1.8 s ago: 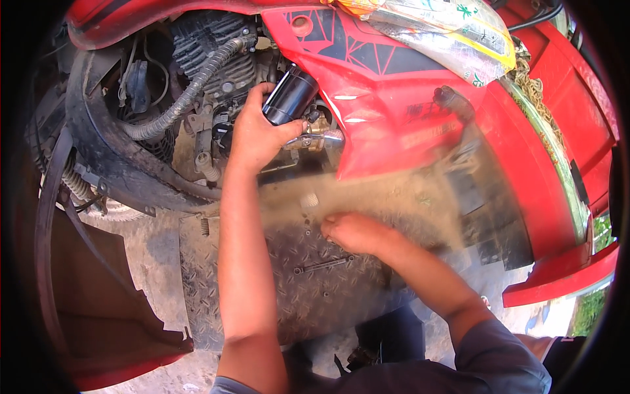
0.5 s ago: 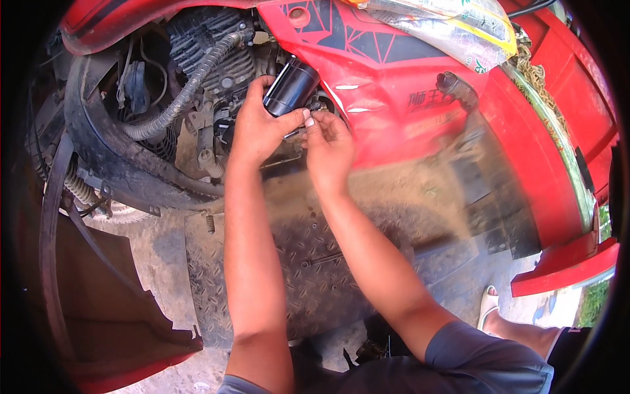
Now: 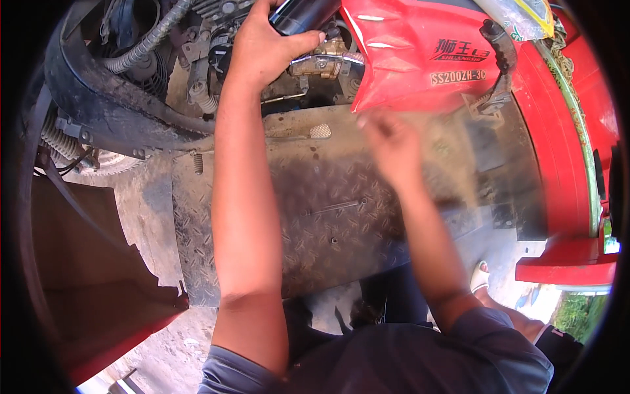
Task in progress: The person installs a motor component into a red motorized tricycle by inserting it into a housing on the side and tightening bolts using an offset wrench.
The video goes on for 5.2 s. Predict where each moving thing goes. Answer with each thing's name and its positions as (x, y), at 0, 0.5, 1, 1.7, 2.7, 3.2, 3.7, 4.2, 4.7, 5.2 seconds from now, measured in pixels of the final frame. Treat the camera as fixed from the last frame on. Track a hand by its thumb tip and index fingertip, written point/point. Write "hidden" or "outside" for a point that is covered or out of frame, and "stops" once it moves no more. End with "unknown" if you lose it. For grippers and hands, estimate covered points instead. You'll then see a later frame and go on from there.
small metal nut: hidden hidden hidden hidden (342, 62) (326, 44) (325, 45) (329, 36) hidden hidden
left hand: (321, 37)/(283, 4) (318, 38)/(283, 6) (325, 37)/(286, 5) (328, 37)/(289, 3) (319, 39)/(285, 7) (320, 40)/(285, 7) (317, 40)/(282, 7) (314, 15)/(285, 9) stops
right hand: (357, 121)/(358, 116) (328, 175)/(325, 170) (329, 161)/(323, 153) (299, 165)/(291, 152) (337, 70)/(337, 71) (329, 47)/(332, 47) (326, 50)/(328, 44) (331, 37)/(322, 55) (333, 36)/(321, 53) (337, 33)/(320, 56)

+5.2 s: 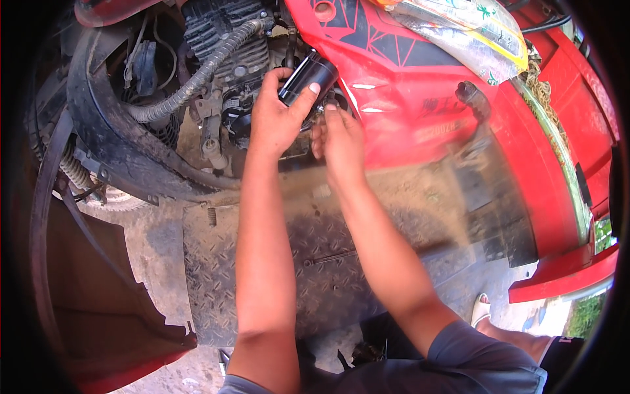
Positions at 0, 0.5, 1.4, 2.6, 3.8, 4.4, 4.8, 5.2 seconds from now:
metal offset wrench: (332, 257) (332, 257) (332, 257) (328, 151) (309, 148) (324, 137) stops
left hand: (316, 88)/(291, 77) (317, 88)/(292, 76) (326, 85)/(309, 73) (316, 85)/(285, 77) stops
right hand: (335, 102)/(320, 123) (335, 106)/(325, 120) (330, 237)/(334, 213) (320, 146)/(317, 137) (318, 134)/(307, 144) (341, 121)/(331, 122) (319, 138)/(320, 141) (320, 139)/(325, 143)

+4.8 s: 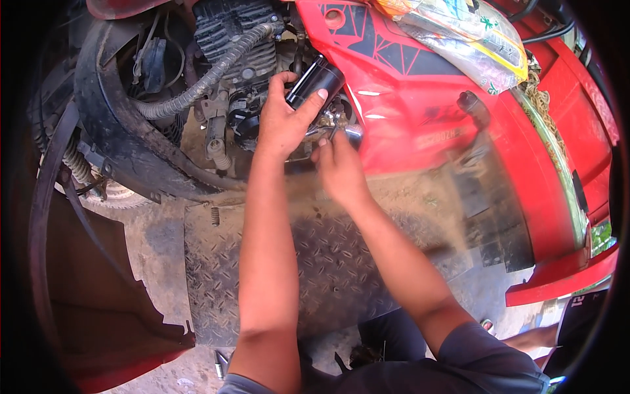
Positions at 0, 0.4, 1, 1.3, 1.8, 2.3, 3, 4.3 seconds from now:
metal offset wrench: (330, 138) (326, 140) (318, 147) (327, 141) (314, 154) (324, 150) (325, 136) (326, 140)
right hand: (323, 142)/(324, 145) (323, 143)/(328, 147) (333, 128)/(321, 130) (321, 142)/(319, 152) (320, 129)/(312, 133) (318, 143)/(318, 152) (315, 142)/(321, 144) (317, 143)/(316, 151)

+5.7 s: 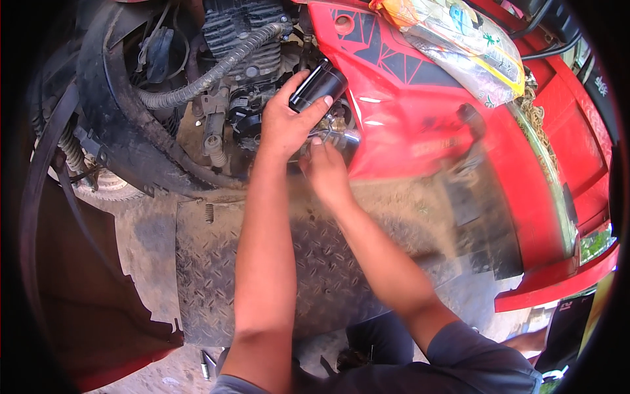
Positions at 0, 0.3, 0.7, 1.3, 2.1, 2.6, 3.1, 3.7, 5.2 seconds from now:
metal offset wrench: (317, 144) (305, 162) (320, 146) (327, 141) (311, 161) (312, 188) (325, 245) stops
right hand: (313, 140)/(306, 154) (312, 141)/(313, 152) (312, 148)/(305, 164) (320, 141)/(323, 145) (318, 134)/(311, 155) (301, 199)/(309, 202) (350, 111)/(335, 117) (342, 108)/(336, 118) (343, 111)/(338, 128)

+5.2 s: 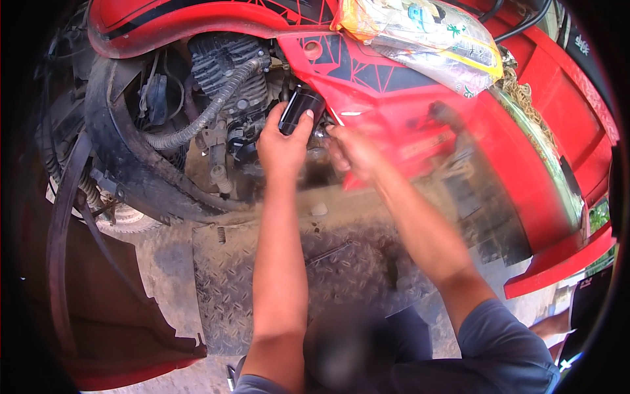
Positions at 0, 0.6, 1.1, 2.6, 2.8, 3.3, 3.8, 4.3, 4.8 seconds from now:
left hand: (309, 113)/(286, 108) (310, 115)/(286, 108) (310, 113)/(286, 106) (311, 115)/(283, 107) (307, 108)/(284, 107) (278, 104)/(279, 106) (277, 98)/(278, 108) (278, 80)/(279, 80) (279, 83)/(280, 83)
right hand: (329, 127)/(327, 145) (327, 123)/(327, 141) (330, 124)/(326, 138) (325, 140)/(323, 148) (326, 133)/(316, 140) (309, 137)/(309, 135) (302, 129)/(301, 132) (291, 132)/(297, 126) (291, 127)/(300, 117)

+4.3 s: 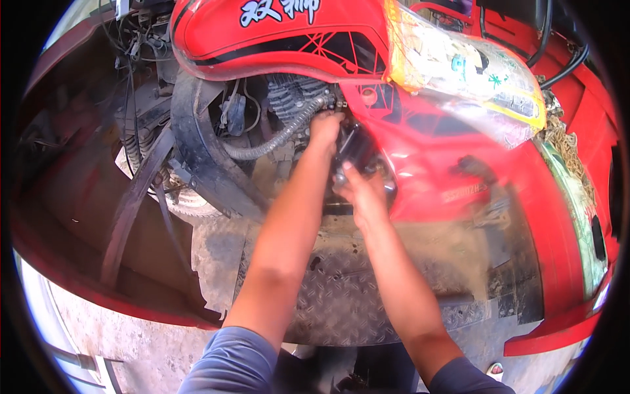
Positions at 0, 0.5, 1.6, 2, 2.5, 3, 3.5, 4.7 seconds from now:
black cylindrical starter motor: (354, 146) (354, 145) (339, 126) (337, 131) (337, 128) (336, 132) (336, 127) (341, 124)
left hand: (343, 113)/(345, 113) (343, 117)/(344, 117) (323, 117)/(334, 116) (327, 123)/(339, 126) (319, 133)/(331, 134) (313, 128)/(333, 130) (312, 122)/(330, 131) (334, 103)/(340, 119)
right hand: (345, 164)/(353, 158) (346, 160)/(356, 151) (346, 144)/(345, 143) (334, 139)/(344, 139) (332, 155)/(334, 150) (331, 161)/(357, 145) (345, 153)/(364, 132) (347, 137)/(367, 125)

